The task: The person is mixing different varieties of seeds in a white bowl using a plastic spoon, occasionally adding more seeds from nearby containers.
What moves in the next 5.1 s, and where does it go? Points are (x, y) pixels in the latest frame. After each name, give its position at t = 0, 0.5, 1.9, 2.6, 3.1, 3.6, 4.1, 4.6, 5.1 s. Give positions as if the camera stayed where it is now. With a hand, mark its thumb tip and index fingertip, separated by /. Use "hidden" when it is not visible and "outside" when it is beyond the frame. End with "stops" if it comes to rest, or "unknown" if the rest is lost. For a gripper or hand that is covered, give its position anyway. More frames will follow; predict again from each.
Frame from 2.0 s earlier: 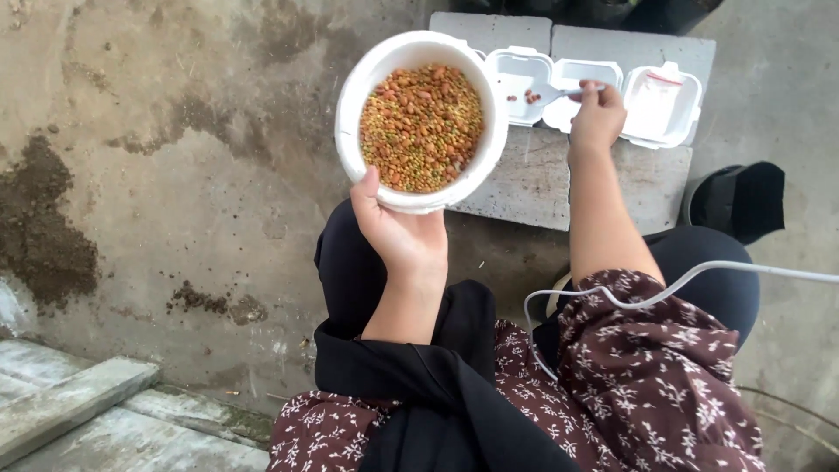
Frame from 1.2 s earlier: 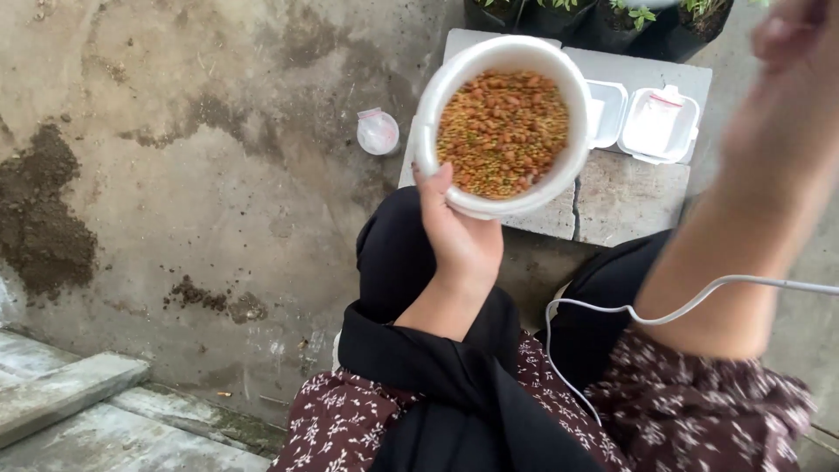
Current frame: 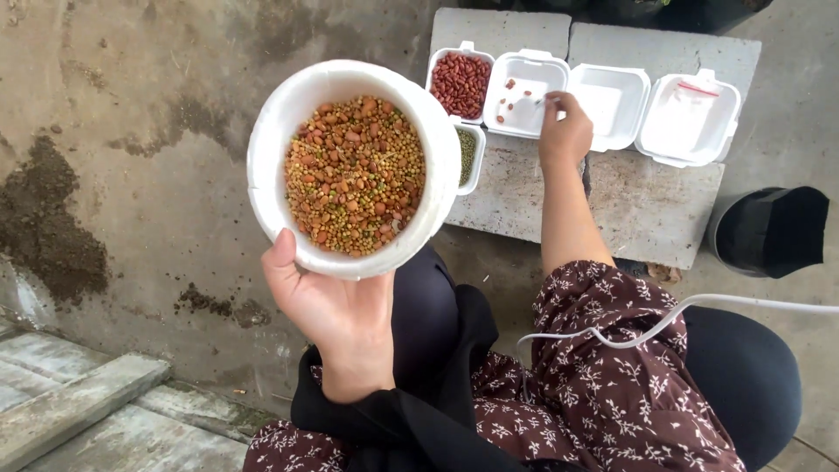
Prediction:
white bowl of mixed seeds: (354, 169) (358, 170) (512, 179) (525, 192) (517, 193) (516, 197) (510, 202) stops
white plastic spoon: (544, 101) (547, 94) (538, 223) (563, 196) (572, 235) (614, 248) (632, 203) (613, 218) (618, 211)
left hand: (290, 232)/(304, 168) (290, 231)/(305, 168) (451, 208)/(434, 179) (464, 220)/(441, 182) (459, 220)/(436, 186) (459, 241)/(438, 186) (450, 247)/(431, 187) stops
right hand: (554, 104)/(545, 100) (562, 95)/(554, 92) (566, 243)/(541, 241) (592, 208)/(577, 208) (606, 247)/(591, 253) (679, 264)/(665, 243) (713, 192)/(684, 196) (684, 222)/(665, 210) (690, 212)/(673, 205)

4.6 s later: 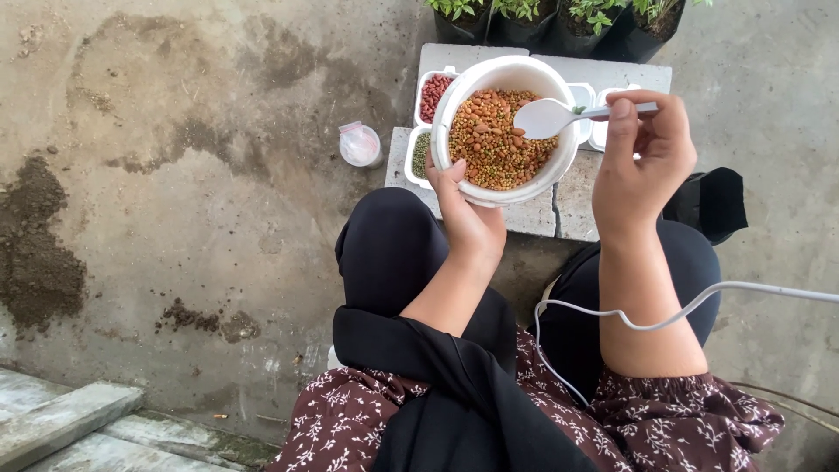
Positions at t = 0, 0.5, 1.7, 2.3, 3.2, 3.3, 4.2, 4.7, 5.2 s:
white bowl of mixed seeds: (505, 131) (501, 130) (499, 132) (492, 127) (494, 122) (496, 123) (392, 101) (419, 107) (458, 102)
white plastic spoon: (581, 113) (583, 108) (578, 114) (590, 107) (595, 101) (590, 101) (577, 54) (536, 111) (532, 92)
left hand: (463, 167)/(440, 132) (459, 165)/(437, 131) (456, 170)/(436, 131) (450, 166)/(430, 129) (453, 160)/(434, 127) (453, 160)/(437, 127) (350, 157)/(354, 114) (368, 154)/(373, 114) (408, 129)/(394, 106)
right hand: (627, 100)/(614, 102) (630, 94)/(619, 97) (625, 94)/(614, 98) (641, 87)/(624, 97) (649, 83)/(629, 89) (642, 82)/(622, 90) (616, 39)/(602, 43) (546, 113)/(541, 107) (677, 6)/(629, 30)

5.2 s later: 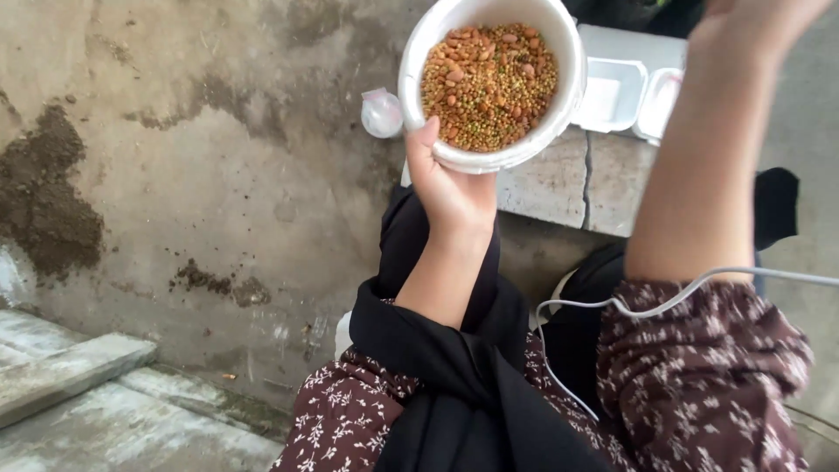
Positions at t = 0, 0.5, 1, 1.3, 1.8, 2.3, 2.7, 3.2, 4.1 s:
white bowl of mixed seeds: (493, 79) (529, 81) (525, 87) (525, 87) (528, 92) (531, 91) (530, 93) (530, 97) (531, 100)
white plastic spoon: (576, 72) (581, 15) (572, 18) (585, 9) (562, 35) (626, 11) (590, 25) (582, 31) (577, 34)
left hand: (434, 106)/(420, 79) (478, 128)/(457, 83) (474, 129)/(456, 88) (474, 130)/(458, 83) (474, 134)/(460, 88) (478, 137)/(458, 95) (478, 139)/(452, 98) (477, 142)/(451, 97) (480, 143)/(458, 101)
right hand: outside/(702, 5) outside outside/(600, 11) outside outside/(596, 2) outside outside outside outside

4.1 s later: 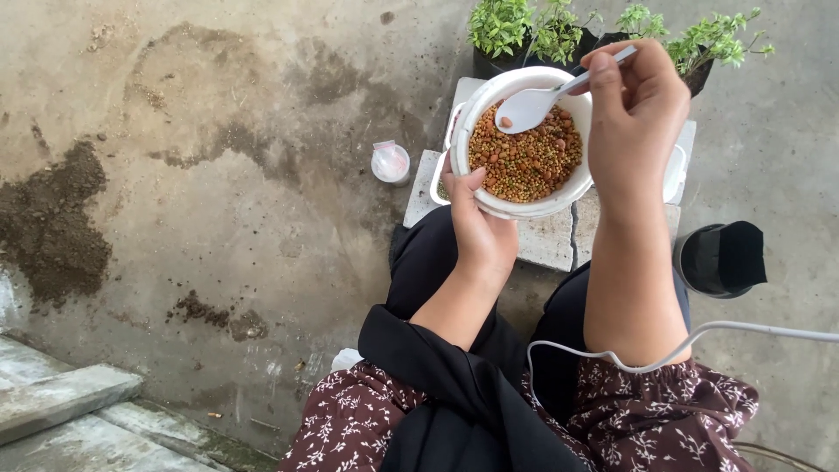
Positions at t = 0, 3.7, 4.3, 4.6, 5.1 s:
white bowl of mixed seeds: (524, 143) (497, 124) stops
white plastic spoon: (560, 92) hidden (597, 80) (584, 87) (564, 98)
left hand: (483, 175)/(464, 142) (452, 159)/(439, 128) (455, 160)/(444, 129) (454, 159)/(443, 127) (451, 157)/(450, 124)

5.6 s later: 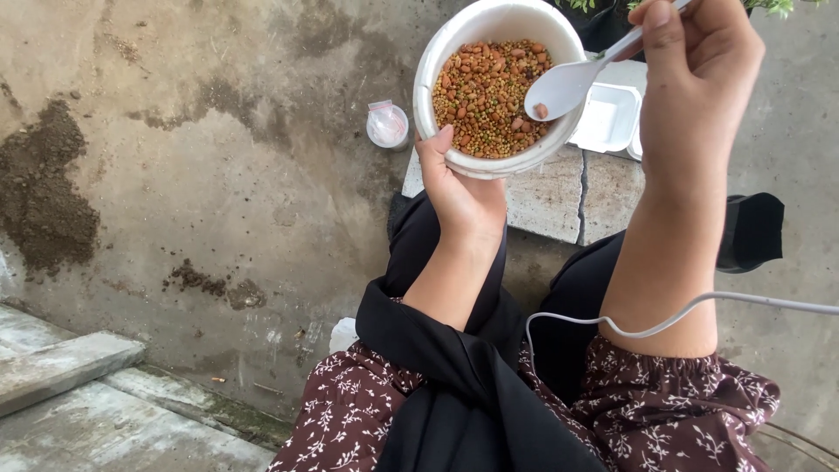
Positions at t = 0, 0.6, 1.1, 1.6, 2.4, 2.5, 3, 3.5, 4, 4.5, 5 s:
white bowl of mixed seeds: (499, 89) (501, 88) (497, 88) (498, 90) (501, 92) (503, 92) (510, 94) stops
white plastic spoon: (600, 62) (613, 69) (576, 81) (588, 75) (587, 79) (586, 79) (593, 81) (590, 89) (584, 89) (609, 80) (594, 86)
left hand: (450, 133)/(439, 91) (452, 132)/(444, 89) (446, 130)/(450, 88) (448, 131)/(450, 90) (452, 132)/(440, 93) (453, 132)/(439, 93) (457, 128)/(457, 84) (462, 126)/(470, 85) (462, 126)/(465, 86) (462, 130)/(460, 88) (462, 131)/(457, 89)
right hand: outside/(639, 15) (671, 5)/(650, 19) (617, 20)/(605, 38) (639, 15)/(624, 28) (636, 19)/(619, 35) (633, 21)/(617, 38) (643, 34)/(625, 46) (634, 38)/(619, 53) (623, 35)/(612, 52) (658, 24)/(642, 41) (638, 32)/(624, 46)

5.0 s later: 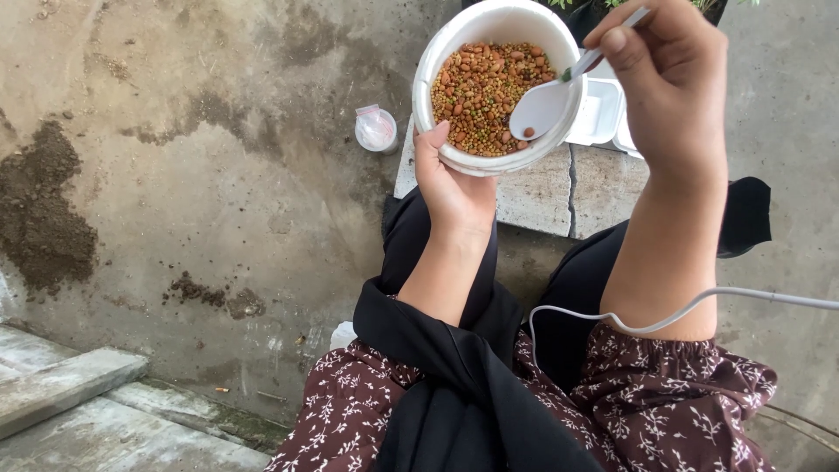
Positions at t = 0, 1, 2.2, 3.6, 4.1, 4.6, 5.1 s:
white bowl of mixed seeds: (497, 88) (500, 90) (491, 89) (463, 95) (505, 101) (536, 108) (532, 110)
white plastic spoon: (569, 77) (552, 77) (569, 73) (544, 97) outside (547, 121) (582, 94)
left hand: (446, 128)/(440, 88) (448, 127)/(448, 88) (442, 123)/(442, 85) (415, 118)/(405, 97) (452, 127)/(441, 94) (484, 130)/(465, 104) (479, 130)/(468, 99)
right hand: (606, 24)/(595, 38) (588, 26)/(579, 39) (610, 22)/(592, 37) (547, 94)/(546, 88) outside (586, 99)/(578, 115) (602, 82)/(614, 70)

